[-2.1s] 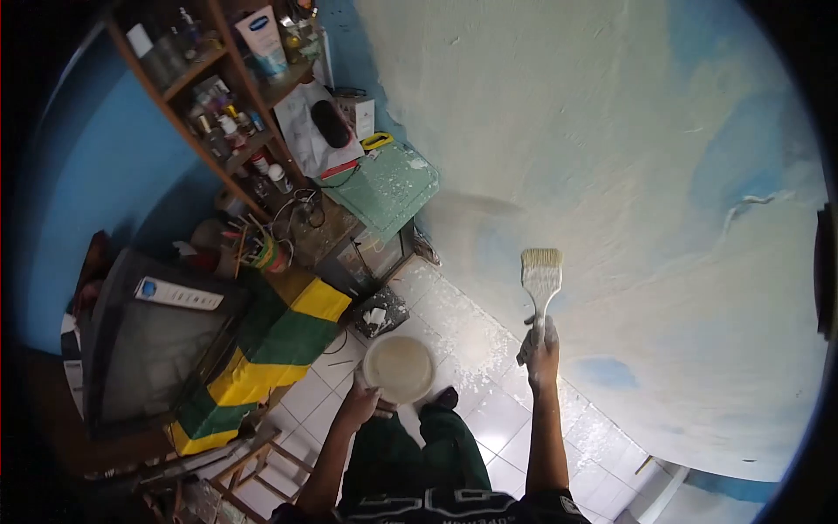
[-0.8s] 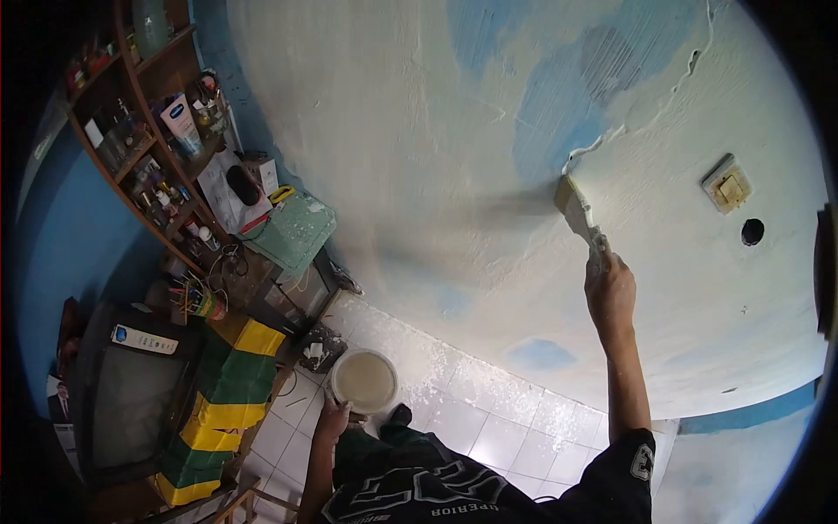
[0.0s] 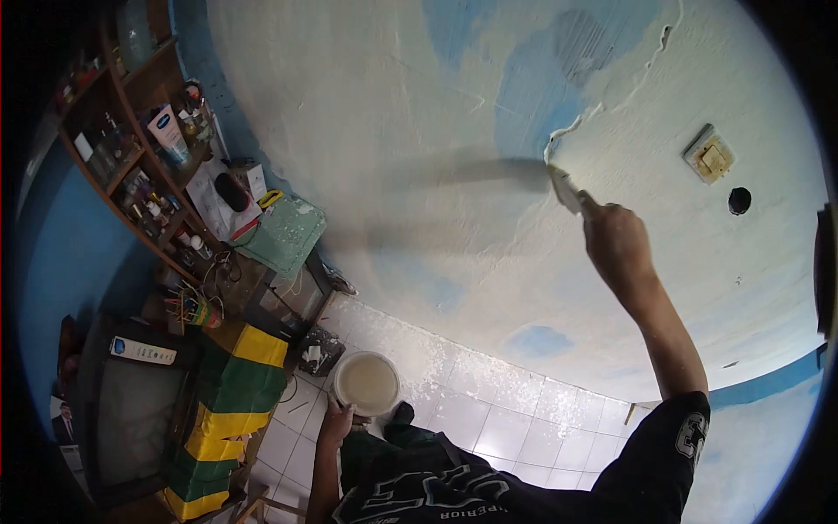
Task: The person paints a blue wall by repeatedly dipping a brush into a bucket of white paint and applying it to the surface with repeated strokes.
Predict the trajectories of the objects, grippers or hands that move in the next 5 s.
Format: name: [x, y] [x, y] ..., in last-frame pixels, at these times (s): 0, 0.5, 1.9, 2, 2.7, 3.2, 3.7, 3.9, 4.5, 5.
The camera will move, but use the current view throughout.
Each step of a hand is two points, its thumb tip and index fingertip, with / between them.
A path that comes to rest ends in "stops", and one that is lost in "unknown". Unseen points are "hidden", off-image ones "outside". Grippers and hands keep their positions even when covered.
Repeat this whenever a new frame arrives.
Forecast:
white paint brush: [574, 198] [557, 190] [444, 307] [435, 317] [455, 307] [435, 332] [455, 307] [464, 298] [431, 320] [454, 289]
right hand: [594, 210]/[589, 195] [570, 221]/[569, 217] [436, 317]/[432, 320] [431, 327]/[428, 331] [452, 318]/[445, 324] [436, 336]/[432, 342] [458, 318]/[452, 325] [456, 314]/[450, 316] [435, 325]/[430, 330] [447, 306]/[439, 311]

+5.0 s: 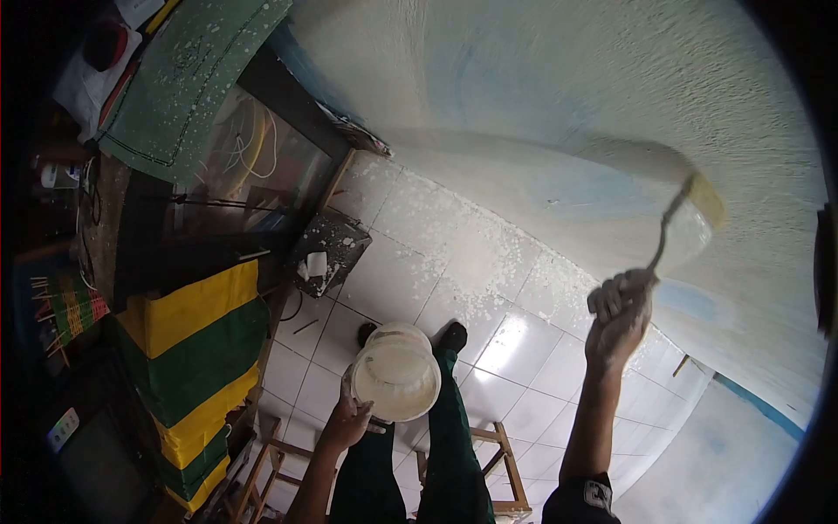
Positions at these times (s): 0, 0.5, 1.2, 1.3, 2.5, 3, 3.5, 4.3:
white paint brush: [681, 238] [520, 225] [612, 198] [550, 196] [532, 167] [466, 193] [474, 164] [438, 181]
small white paint bucket: [395, 376] [389, 369] [374, 369] [371, 367] [366, 373] [360, 376] [368, 384] [343, 367]
left hand: [370, 407]/[352, 371] [368, 397]/[349, 362] [352, 398]/[336, 363] [350, 397]/[333, 363] [345, 402]/[332, 372] [340, 403]/[324, 372] [345, 410]/[328, 376] [324, 395]/[310, 366]
right hand: [653, 278]/[622, 279] [521, 234]/[513, 247] [590, 233]/[562, 239] [531, 215]/[515, 224] [512, 189]/[480, 198] [452, 215]/[444, 225] [479, 171]/[468, 188] [431, 196]/[422, 210]

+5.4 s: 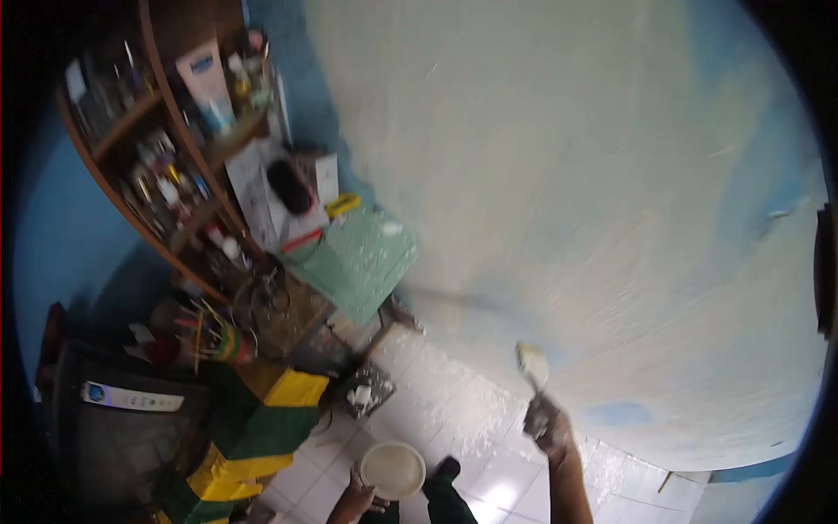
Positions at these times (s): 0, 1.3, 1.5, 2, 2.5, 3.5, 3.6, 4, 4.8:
white paint brush: [536, 372] [647, 435] [623, 470] [569, 462] [599, 484] [680, 426] [697, 415] [653, 392] [754, 382]
small white paint bucket: [392, 470] [542, 441] [550, 450] [555, 470] [548, 466] [524, 456] [519, 459] [521, 475] [526, 483]
left hand: [380, 485]/[362, 464] [521, 466]/[495, 433] [532, 474]/[506, 443] [541, 494]/[513, 466] [533, 490]/[512, 465] [506, 484]/[486, 461] [502, 488]/[484, 466] [504, 501]/[490, 480] [509, 509]/[491, 482]
right hand: [544, 396]/[534, 407] [655, 461]/[648, 468] [646, 481]/[644, 483] [573, 472]/[580, 474] [611, 493]/[617, 492] [662, 452]/[651, 457] [679, 440]/[669, 444] [640, 409]/[633, 412] [750, 403]/[739, 410]

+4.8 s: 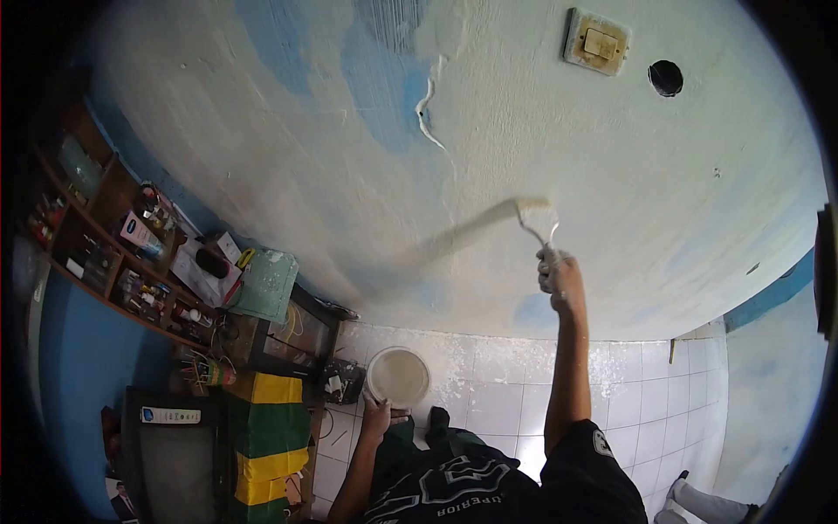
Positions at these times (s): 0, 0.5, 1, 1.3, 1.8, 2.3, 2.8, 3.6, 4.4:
white paint brush: [541, 227] [537, 220] [507, 306] [535, 241] [553, 234] [534, 293] [598, 200] [542, 295] [578, 249]
small white paint bucket: [397, 379] [386, 374] [388, 372] [385, 375] [429, 363] [424, 375] [427, 373] [432, 380] [436, 365]
left hand: [389, 400]/[371, 384] [380, 397]/[361, 383] [378, 394]/[363, 380] [376, 397]/[362, 382] [427, 389]/[409, 379] [424, 403]/[406, 391] [425, 397]/[407, 386] [431, 407]/[414, 397] [433, 391]/[414, 379]
right hand: [550, 246]/[540, 257] [536, 240]/[527, 252] [508, 306]/[506, 313] [546, 252]/[538, 265] [550, 256]/[542, 266] [532, 302]/[530, 309] [608, 225]/[598, 239] [541, 302]/[537, 311] [576, 269]/[569, 278]

